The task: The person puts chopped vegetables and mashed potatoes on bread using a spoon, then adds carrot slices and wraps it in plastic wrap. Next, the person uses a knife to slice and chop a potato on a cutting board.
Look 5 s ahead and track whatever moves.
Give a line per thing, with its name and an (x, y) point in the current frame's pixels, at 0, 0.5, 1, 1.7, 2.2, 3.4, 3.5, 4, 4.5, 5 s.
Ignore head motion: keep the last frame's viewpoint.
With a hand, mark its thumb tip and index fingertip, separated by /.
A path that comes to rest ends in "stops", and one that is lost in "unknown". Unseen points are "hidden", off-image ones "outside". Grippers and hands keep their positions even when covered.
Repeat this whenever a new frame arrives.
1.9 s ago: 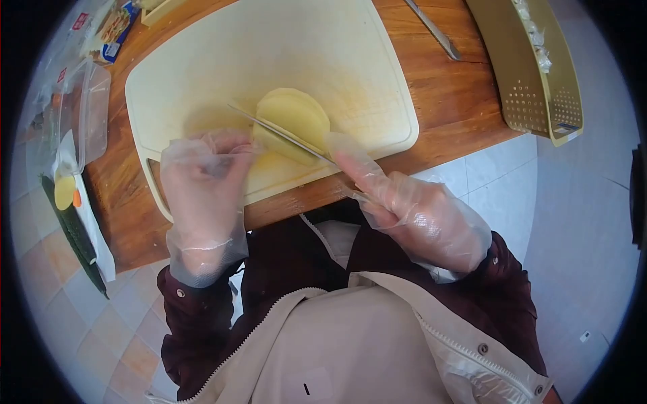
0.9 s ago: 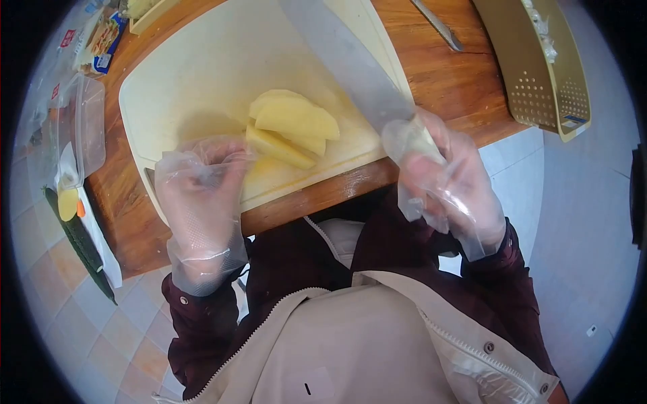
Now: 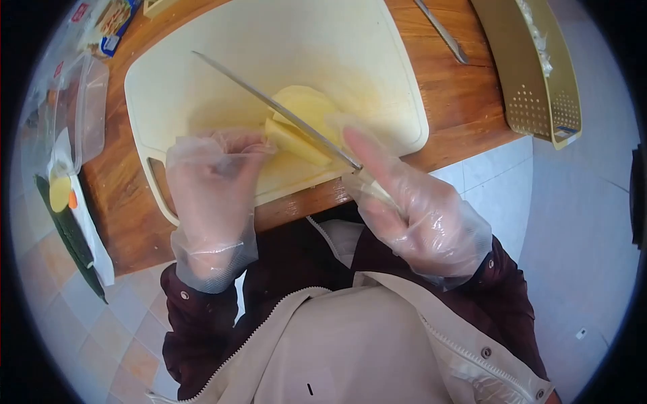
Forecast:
kitchen knife with white handle: (313, 133) (310, 145) (308, 144) (312, 146) (318, 150) (360, 156) (355, 162) (350, 164) (365, 165) (378, 167)
right hand: (369, 207)/(350, 133) (357, 209)/(340, 141) (361, 212)/(341, 143) (372, 215)/(348, 143) (375, 218)/(349, 150) (417, 211)/(390, 169) (415, 215)/(388, 170) (395, 217)/(393, 201) (417, 210)/(413, 208) (435, 194)/(411, 211)

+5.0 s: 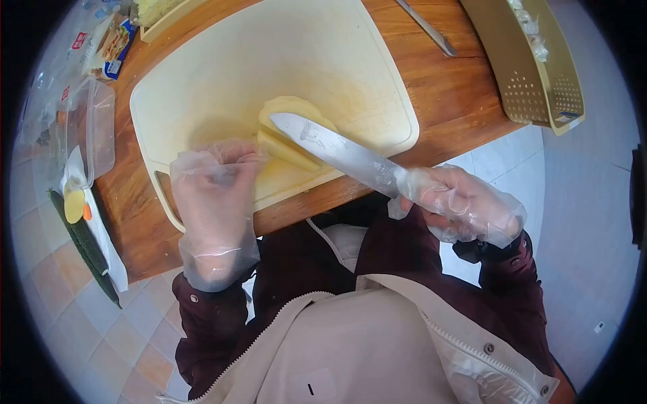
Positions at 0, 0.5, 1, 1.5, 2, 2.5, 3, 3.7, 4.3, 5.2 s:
kitchen knife with white handle: (366, 168) (371, 160) (385, 115) (289, 146) (292, 146) (290, 144) (291, 144) (300, 142) (311, 148) (342, 121)
left hand: (246, 157)/(242, 151) (243, 157)/(254, 119) (249, 163)/(245, 131) (259, 159)/(249, 149) (258, 157)/(249, 149) (257, 155)/(249, 147) (257, 154)/(248, 147) (257, 153)/(247, 147) (258, 152)/(250, 147) (264, 163)/(256, 129)
right hand: (422, 190)/(404, 210) (429, 182)/(411, 205) (446, 188)/(415, 188) (347, 211)/(341, 189) (339, 209)/(342, 182) (332, 208)/(339, 174) (336, 209)/(338, 180) (342, 206)/(359, 181) (356, 204)/(372, 189) (391, 191)/(393, 180)

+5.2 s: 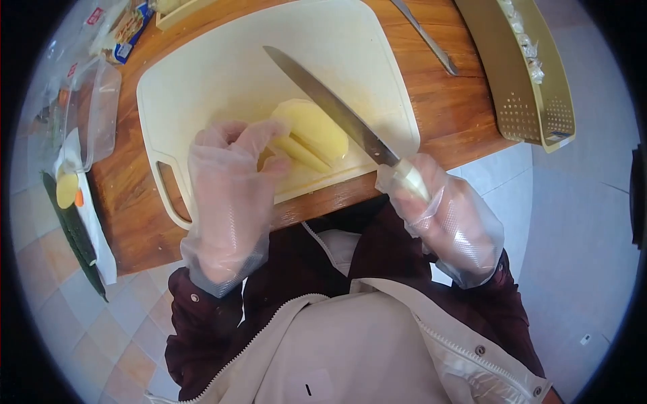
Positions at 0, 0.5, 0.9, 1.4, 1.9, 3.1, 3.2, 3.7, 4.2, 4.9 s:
kitchen knife with white handle: (356, 127) (377, 117) (353, 130) (364, 121) (360, 148) (473, 103) (473, 105) (474, 106) (471, 108) (460, 114)
peeled potato chunk: (299, 156) (253, 151) (248, 153) (187, 128) stops
left hand: (273, 162)/(268, 128) (220, 170)/(220, 159) (239, 165)/(244, 141) (203, 115)/(203, 81) (317, 155)/(302, 111) (314, 124)/(332, 109) (307, 119)/(313, 94) (299, 146)/(352, 116) (291, 143)/(340, 115) (300, 144)/(333, 92)
right hand: (398, 195)/(398, 186) (420, 178)/(410, 171) (402, 183)/(402, 169) (407, 181)/(408, 147) (407, 182)/(401, 137) (497, 163)/(481, 135) (496, 164)/(481, 135) (497, 164)/(481, 136) (496, 163)/(476, 138) (490, 172)/(466, 140)

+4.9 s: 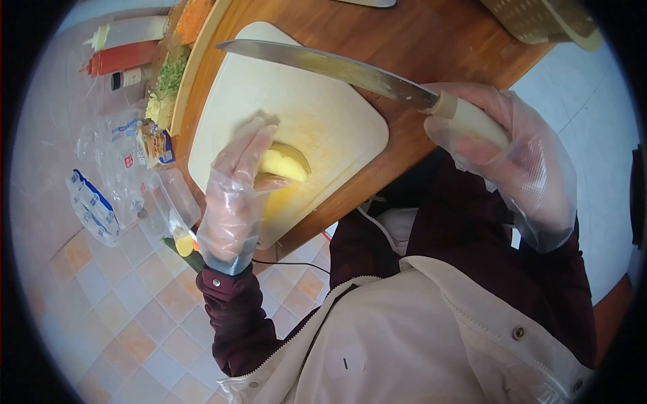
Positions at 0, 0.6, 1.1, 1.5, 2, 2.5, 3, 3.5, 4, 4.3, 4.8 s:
kitchen knife with white handle: (379, 80) (297, 138) (286, 148) (284, 151) (285, 154) (290, 159) (295, 160) (290, 149) (294, 164) (299, 148) (296, 156)
stack of potato slices: (284, 163) (286, 159) (291, 158) (293, 159) (297, 163) (296, 170) (290, 174) (290, 165) (292, 173) stops
left hand: (278, 183)/(270, 137) (313, 219)/(275, 183) (338, 247)/(276, 180) (339, 240)/(282, 176) (337, 238)/(282, 176) (336, 235)/(279, 177) (334, 236)/(276, 178) (332, 232)/(279, 178) (332, 233)/(278, 179) (331, 234)/(279, 179) (326, 233)/(275, 181)
right hand: (456, 148)/(435, 94) (380, 177)/(341, 137) (350, 179)/(318, 144) (344, 184)/(315, 149) (334, 184)/(327, 149) (344, 198)/(330, 159) (375, 192)/(319, 170) (359, 188)/(324, 151) (375, 194)/(318, 172) (381, 182)/(327, 165) (371, 200)/(330, 171)

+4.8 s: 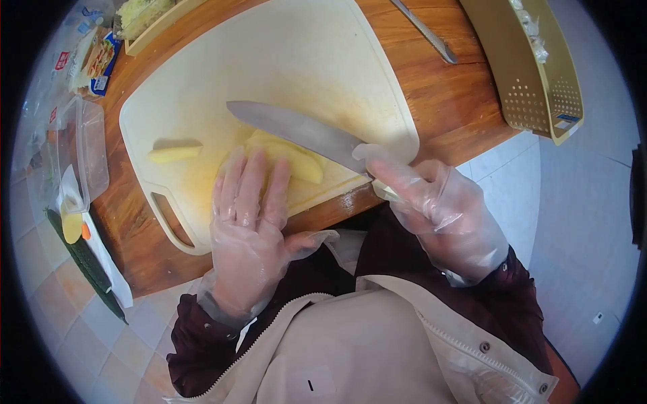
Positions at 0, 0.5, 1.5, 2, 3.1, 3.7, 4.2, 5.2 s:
kitchen knife with white handle: (326, 140) (324, 144) (336, 144) (344, 139) (352, 147) (330, 133) (335, 131) (329, 134)
left hand: (326, 240)/(279, 161) (325, 238)/(280, 165) (326, 241)/(279, 166) (339, 226)/(301, 149) (319, 221)/(305, 158) (323, 217)/(305, 158) (322, 218)/(305, 155) (323, 219)/(307, 161)
right hand: (401, 206)/(377, 168) (403, 202)/(363, 177) (403, 204)/(388, 161) (411, 197)/(390, 150) (416, 194)/(384, 148) (415, 178)/(357, 140) (420, 171)/(358, 130) (410, 178)/(353, 139)

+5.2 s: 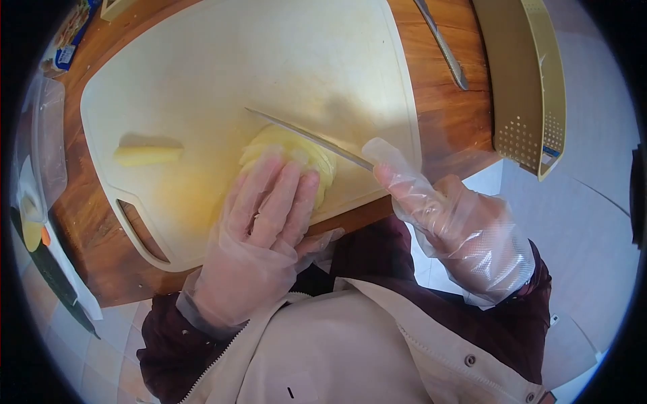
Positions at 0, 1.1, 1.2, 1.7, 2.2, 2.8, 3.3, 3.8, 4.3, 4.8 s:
kitchen knife with white handle: (339, 150) (320, 135) (325, 139) (321, 144) (344, 147) (336, 149) (345, 149) (339, 144) (326, 145) (328, 144)
right hand: (414, 205)/(373, 166) (408, 198)/(362, 152) (409, 204)/(364, 157) (396, 198)/(356, 154) (391, 209)/(390, 164) (386, 197)/(401, 186) (393, 199)/(416, 183) (388, 199)/(414, 181) (371, 197)/(396, 185) (387, 203)/(406, 185)

